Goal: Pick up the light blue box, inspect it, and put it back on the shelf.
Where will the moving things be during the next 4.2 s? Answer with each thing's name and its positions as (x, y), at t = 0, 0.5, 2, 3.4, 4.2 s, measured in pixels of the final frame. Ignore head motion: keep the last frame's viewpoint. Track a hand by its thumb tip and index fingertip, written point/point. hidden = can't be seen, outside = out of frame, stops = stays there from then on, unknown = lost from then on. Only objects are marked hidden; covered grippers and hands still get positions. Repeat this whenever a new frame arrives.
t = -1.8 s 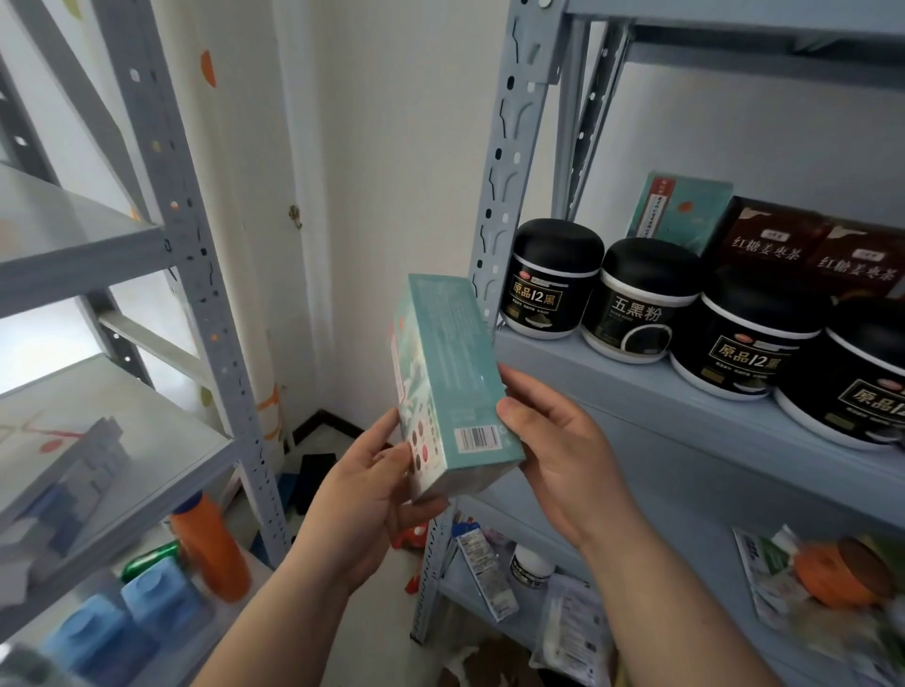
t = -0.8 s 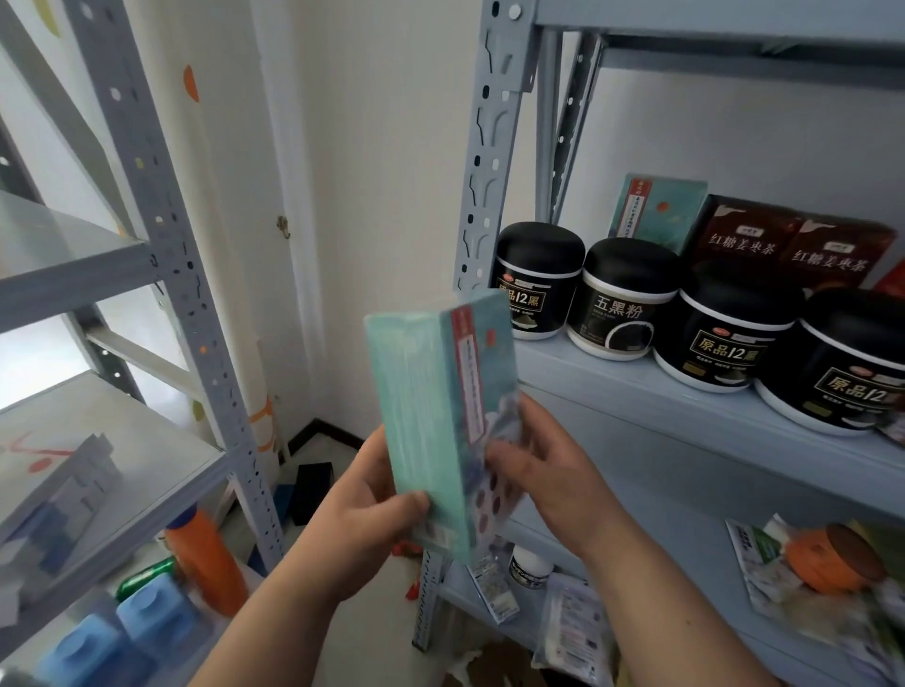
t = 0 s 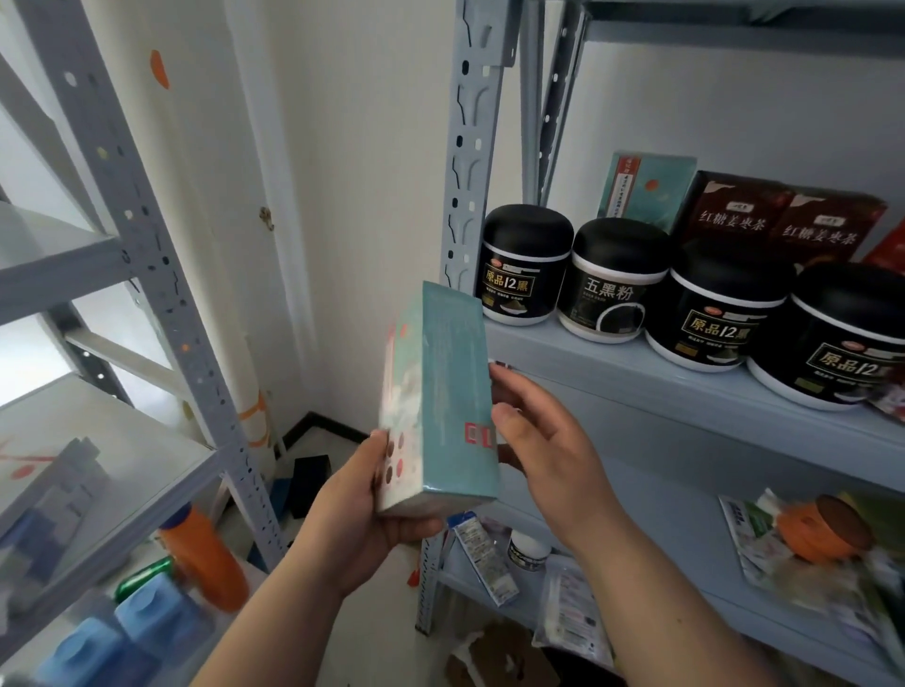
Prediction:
light blue tea box: (436, 404) (533, 322) (545, 196) (537, 181) (537, 181)
light blue tea box: (646, 193) (646, 193) (646, 193) (674, 150) (836, 226)
left hand: (394, 432)/(428, 441) (486, 404)/(456, 300) (601, 220)/(581, 166) (657, 196)/(685, 108) (759, 309)/(747, 242)
right hand: (492, 406)/(490, 361) (581, 352)/(614, 255) (554, 183)/(560, 146) (715, 228)/(728, 130) outside/(858, 249)

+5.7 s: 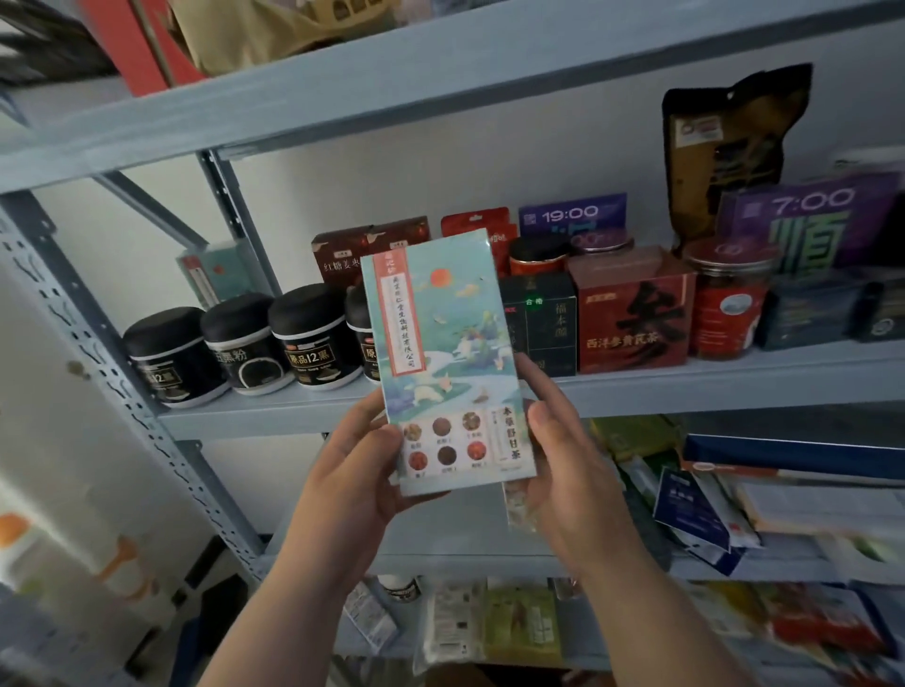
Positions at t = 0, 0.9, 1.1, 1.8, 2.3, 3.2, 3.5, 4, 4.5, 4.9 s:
light blue tea box: (447, 363) (446, 388) (476, 398) (448, 411) (439, 402) (289, 295) (265, 236) (228, 221) (275, 266) (286, 274)
left hand: (400, 432)/(417, 389) (409, 415)/(466, 409) (428, 422)/(458, 418) (426, 453)/(436, 446) (389, 446)/(428, 452) (318, 387)/(189, 283) (245, 330)/(169, 237) (216, 274)/(185, 228) (231, 278)/(232, 241) (225, 273)/(221, 248)
right hand: (521, 408)/(511, 359) (494, 462)/(515, 373) (487, 470)/(507, 388) (523, 431)/(507, 390) (486, 441)/(484, 377) (292, 315)/(302, 198) (306, 283)/(268, 187) (245, 243)/(205, 173) (264, 260)/(266, 240) (273, 268)/(274, 239)

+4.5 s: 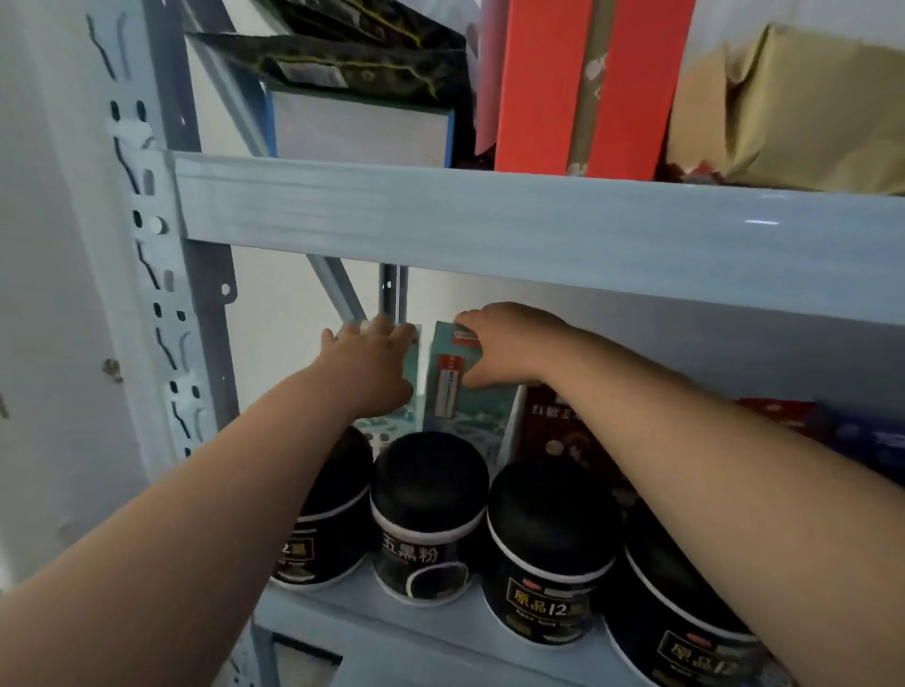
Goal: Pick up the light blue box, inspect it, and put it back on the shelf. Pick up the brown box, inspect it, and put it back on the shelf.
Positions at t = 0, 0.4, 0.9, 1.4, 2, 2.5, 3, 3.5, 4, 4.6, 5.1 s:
brown ginger tea box: (563, 432) (563, 432) (563, 432) (560, 419) (680, 412) outside outside outside outside outside outside
left hand: (402, 386)/(411, 332) (395, 376)/(401, 341) (471, 344)/(472, 297) (575, 423)/(570, 361) (630, 445)/(680, 338) outside outside outside outside outside unknown
right hand: (463, 380)/(468, 351) (458, 385)/(456, 338) (502, 376)/(506, 298) (636, 425)/(631, 343) (676, 468)/(691, 329) outside outside outside outside unknown

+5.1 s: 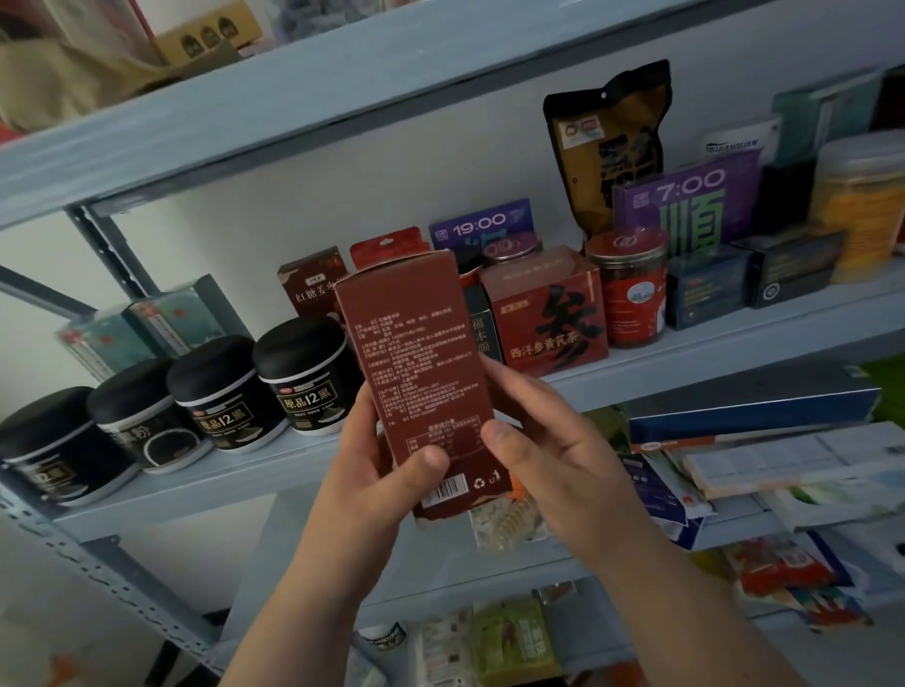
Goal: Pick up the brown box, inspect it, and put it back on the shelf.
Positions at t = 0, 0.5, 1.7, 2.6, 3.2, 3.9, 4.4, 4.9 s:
brown ginger tea box: (421, 382) (410, 401) (264, 387) (173, 270) (218, 305) (233, 313) stops
brown ginger tea box: (312, 285) (312, 285) (312, 285) (312, 285) (312, 285) (312, 285) (323, 290) (269, 247)
left hand: (456, 447)/(429, 384) (438, 501)/(419, 444) (253, 460)/(215, 375) (150, 315)/(112, 239) (185, 306)/(175, 246) (275, 259)/(281, 226) (325, 291)/(323, 253) (277, 283)/(235, 212)
right hand: (484, 429)/(472, 364) (481, 440)/(470, 374) (272, 400)/(281, 255) (229, 302)/(180, 223) (220, 310)/(210, 267) (300, 290)/(295, 225) (351, 277)/(339, 204) (337, 295)/(306, 194)

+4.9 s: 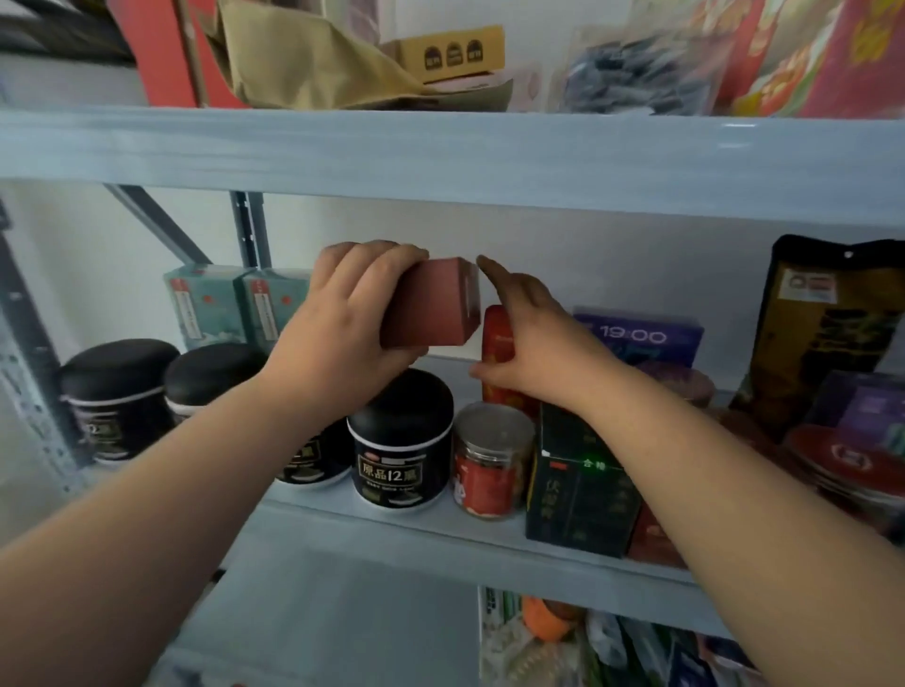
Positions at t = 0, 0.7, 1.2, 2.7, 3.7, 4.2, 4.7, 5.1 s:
brown ginger tea box: (427, 302) (314, 387) (246, 500) (176, 564) (189, 540) (202, 555) (285, 604) (327, 564)
left hand: (415, 340)/(409, 253) (212, 486)/(220, 382) (137, 545)/(162, 509) (45, 658)/(87, 598) (48, 628)/(128, 575) (80, 640)/(157, 635) outside/(167, 590) outside/(228, 547)
right hand: (466, 371)/(480, 251) (284, 450)/(363, 370) (256, 556)/(242, 520) outside/(143, 581) (98, 634)/(192, 534) (62, 670)/(169, 547) outside/(259, 524) outside/(283, 495)

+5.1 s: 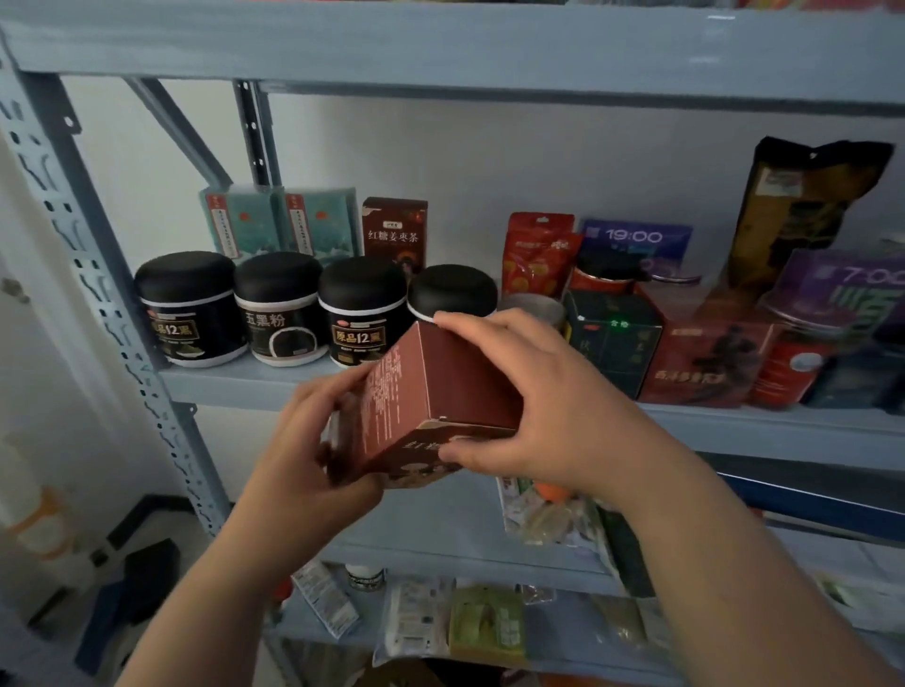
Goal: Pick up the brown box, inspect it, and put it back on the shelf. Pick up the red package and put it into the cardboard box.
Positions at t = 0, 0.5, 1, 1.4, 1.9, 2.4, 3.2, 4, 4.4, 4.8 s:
brown ginger tea box: (424, 404) (579, 273) (500, 196) (464, 231) (471, 256) stops
red snack pouch: (539, 255) (539, 255) (539, 255) (539, 255) (539, 255) (539, 255) (591, 207) (760, 338) (756, 386) (712, 402)
left hand: (378, 482)/(374, 370) (499, 333)/(459, 216) (459, 240)/(444, 158) (421, 216)/(422, 149) (452, 211)/(461, 156) (539, 237)/(548, 205) (542, 185)/(549, 165) (798, 437)/(688, 322) (762, 452)/(730, 410) (726, 464)/(687, 435)
right hand: (438, 449)/(434, 312) (594, 324)/(619, 219) (515, 238)/(506, 148) (454, 230)/(459, 189) (467, 242)/(460, 188) (558, 225)/(557, 158) (598, 249)/(600, 178) (824, 365)/(704, 332) (803, 422)/(776, 345) (746, 417)/(723, 375)

